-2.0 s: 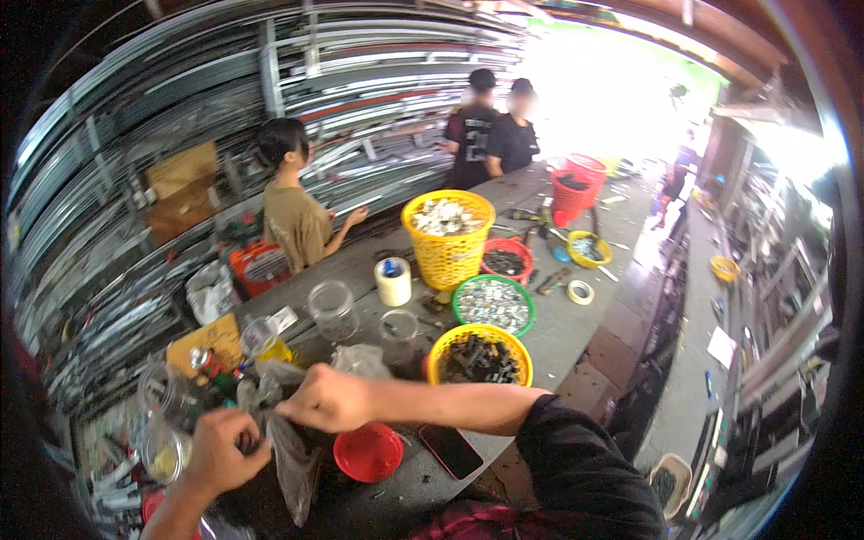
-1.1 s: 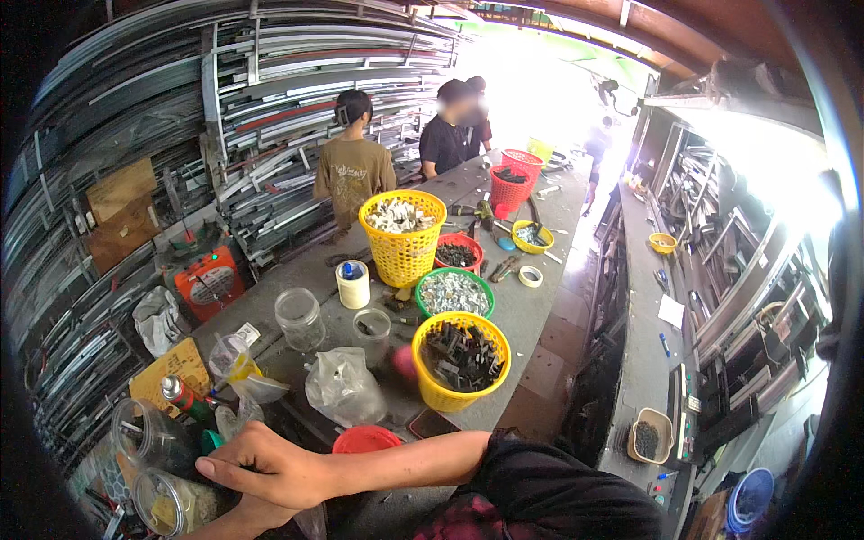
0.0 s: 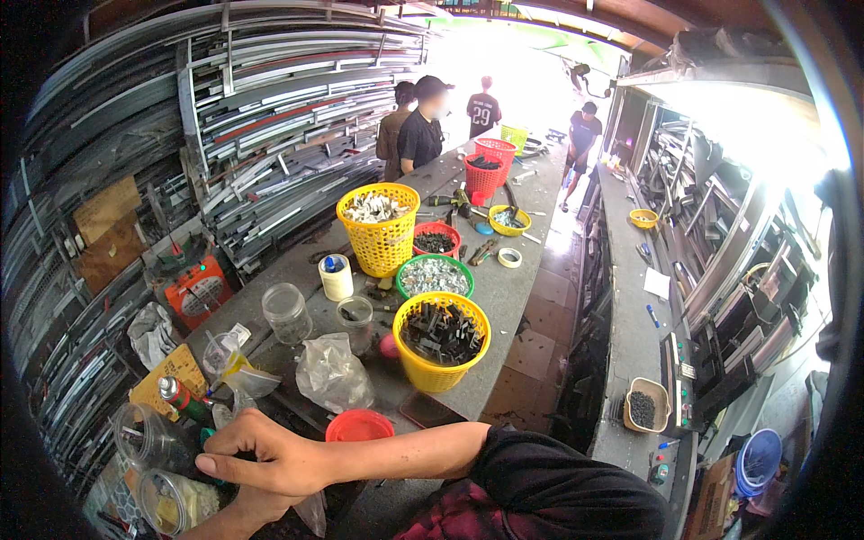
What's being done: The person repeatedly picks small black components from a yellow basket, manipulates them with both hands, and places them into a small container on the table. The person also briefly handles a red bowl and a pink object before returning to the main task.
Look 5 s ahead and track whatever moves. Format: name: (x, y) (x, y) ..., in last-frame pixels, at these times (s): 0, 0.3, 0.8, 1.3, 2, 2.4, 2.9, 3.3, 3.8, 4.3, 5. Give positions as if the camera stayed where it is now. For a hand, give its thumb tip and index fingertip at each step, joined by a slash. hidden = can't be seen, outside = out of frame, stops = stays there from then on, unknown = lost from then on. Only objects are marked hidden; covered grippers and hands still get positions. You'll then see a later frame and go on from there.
right hand: (203, 462)/(240, 457) (206, 465)/(243, 461) (210, 463)/(250, 460) (212, 477)/(252, 480) (219, 484)/(256, 486) (223, 493)/(254, 489) (222, 490)/(232, 488) (232, 493)/(231, 480) (281, 487)/(274, 459) (290, 497)/(292, 466) (287, 502)/(282, 471)

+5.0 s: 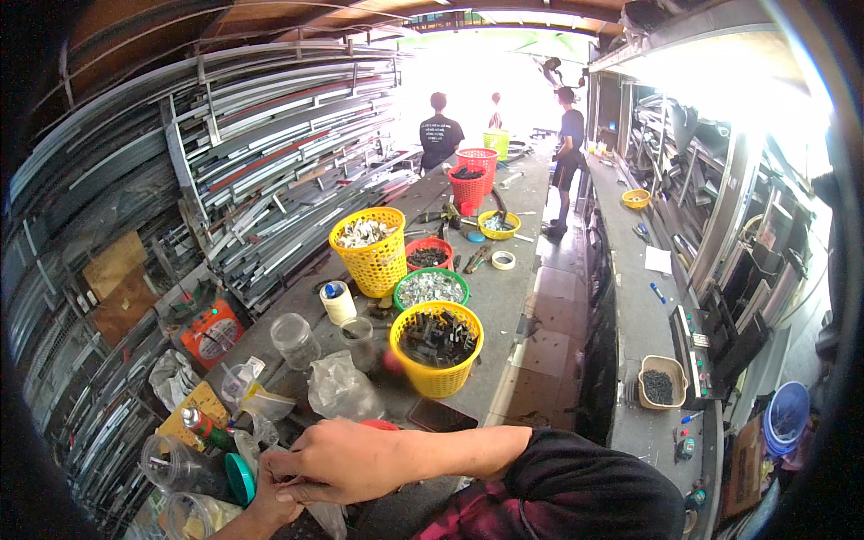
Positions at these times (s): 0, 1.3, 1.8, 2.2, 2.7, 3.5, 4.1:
left hand: (316, 480)/(301, 468) (314, 472)/(300, 473) (317, 473)/(307, 473) (326, 483)/(313, 469) (317, 469)/(312, 469) (310, 466)/(301, 454) (305, 464)/(302, 475)
right hand: (292, 496)/(289, 470) (298, 491)/(292, 471) (302, 492)/(282, 462) (312, 505)/(317, 480) (311, 502)/(280, 453) (306, 492)/(279, 449) (298, 489)/(294, 466)

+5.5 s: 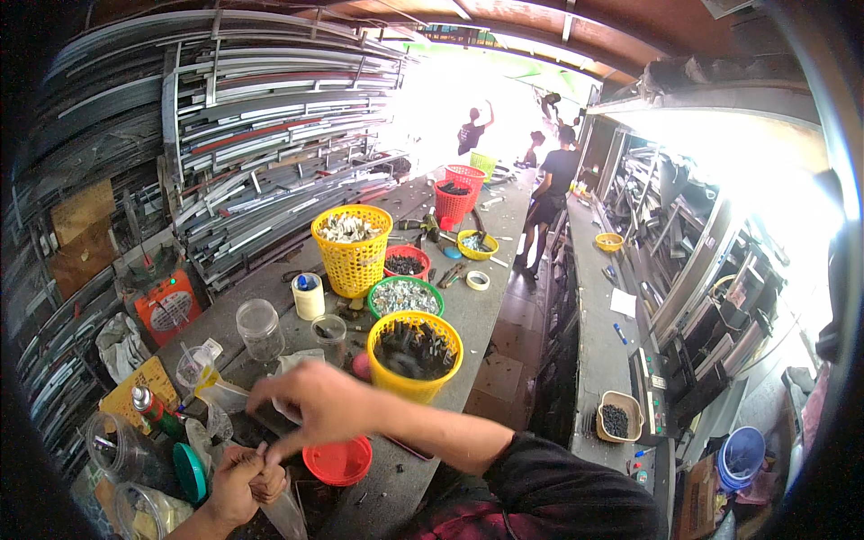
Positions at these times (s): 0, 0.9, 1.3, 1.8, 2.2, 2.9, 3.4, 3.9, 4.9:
pink round plastic object: (362, 366) (362, 366) (362, 366) (362, 366) (362, 366) (362, 366) (335, 323) (318, 243) (323, 286)
small black component: hidden (347, 309) (345, 311) hidden hidden (367, 297) (368, 292) (374, 290) hidden
left hand: (258, 445)/(255, 479) (277, 450)/(272, 488) (275, 450)/(262, 487) (260, 437)/(245, 471) (258, 439)/(245, 470) (275, 444)/(258, 473) (278, 445)/(262, 474) (276, 442)/(262, 473) (271, 446)/(254, 478)
right hand: (276, 450)/(260, 403) (346, 313)/(355, 307) (348, 319)/(354, 313) (353, 333)/(357, 326) (355, 325)/(355, 315) (357, 301)/(358, 297) (362, 291)/(365, 291) (369, 285)/(368, 289) (388, 264)/(382, 272)

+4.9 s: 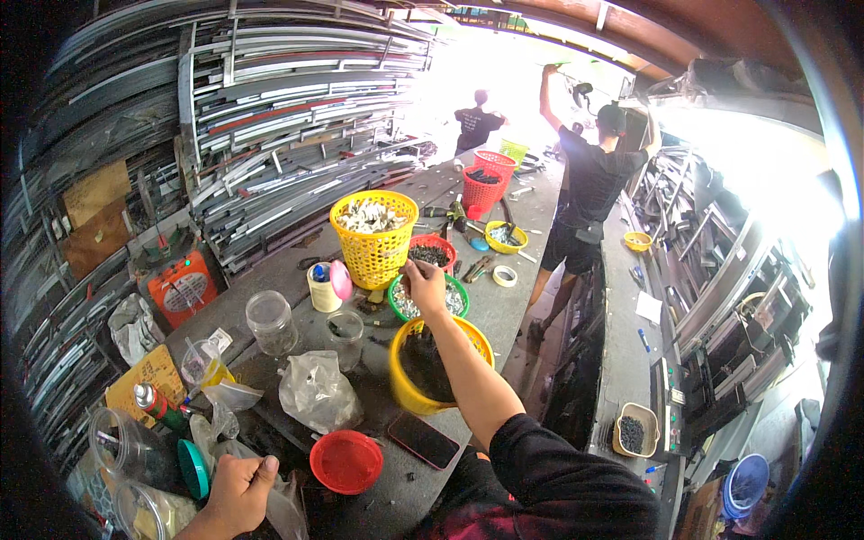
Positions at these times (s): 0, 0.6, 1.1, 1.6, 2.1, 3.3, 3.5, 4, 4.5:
pink round plastic object: (340, 281) (346, 214) (357, 214) (350, 224) (322, 247) (368, 340) stops
small black component: hidden (386, 281) (388, 284) (384, 287) (385, 290) hidden hidden (363, 302) (362, 300)
right hand: (411, 258)/(405, 266) (375, 280)/(373, 280) (379, 280)/(378, 282) (377, 282)/(376, 283) (375, 286)/(375, 290) (369, 294)/(376, 296) (370, 293)/(378, 296) (368, 297)/(366, 303) (364, 303)/(362, 307)

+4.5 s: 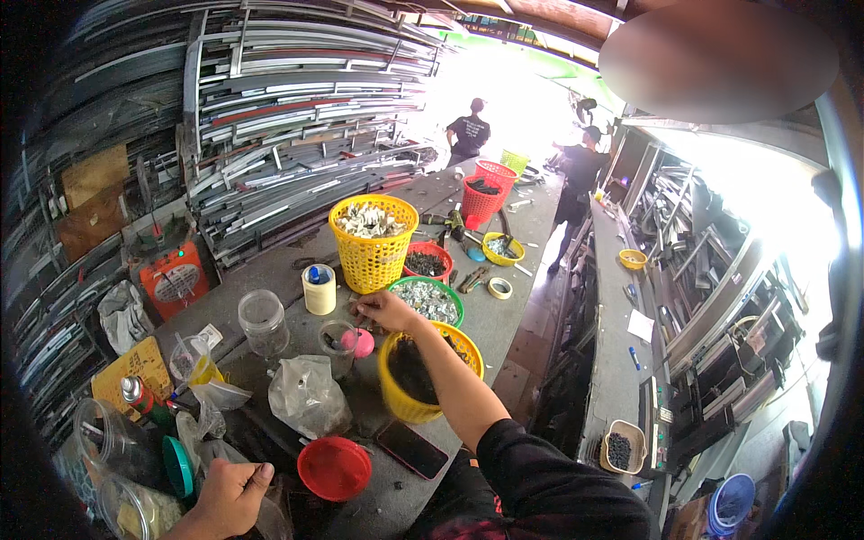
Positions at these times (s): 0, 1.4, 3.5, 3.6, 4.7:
right hand: (359, 308)/(356, 312) (362, 301)/(364, 306) (375, 291)/(369, 278) (374, 292)/(369, 280) (384, 275)/(384, 275)

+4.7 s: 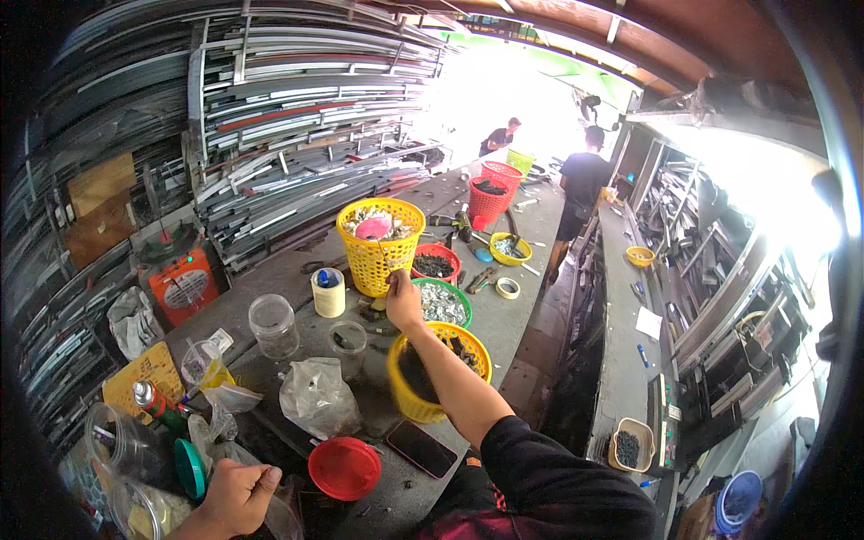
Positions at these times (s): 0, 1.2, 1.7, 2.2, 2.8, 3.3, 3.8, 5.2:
left hand: (277, 471)/(254, 491) (281, 473)/(258, 492) (284, 472)/(264, 491) (282, 465)/(260, 487) (285, 469)/(269, 483) (301, 448)/(287, 465) (305, 467)/(295, 488) (295, 480)/(276, 499)
right hand: (392, 278)/(392, 278) (387, 288)/(387, 282) (386, 290)/(386, 280) (385, 288)/(387, 281) (388, 285)/(389, 279) (409, 265)/(408, 259) (408, 278)/(406, 266) (388, 291)/(396, 279)

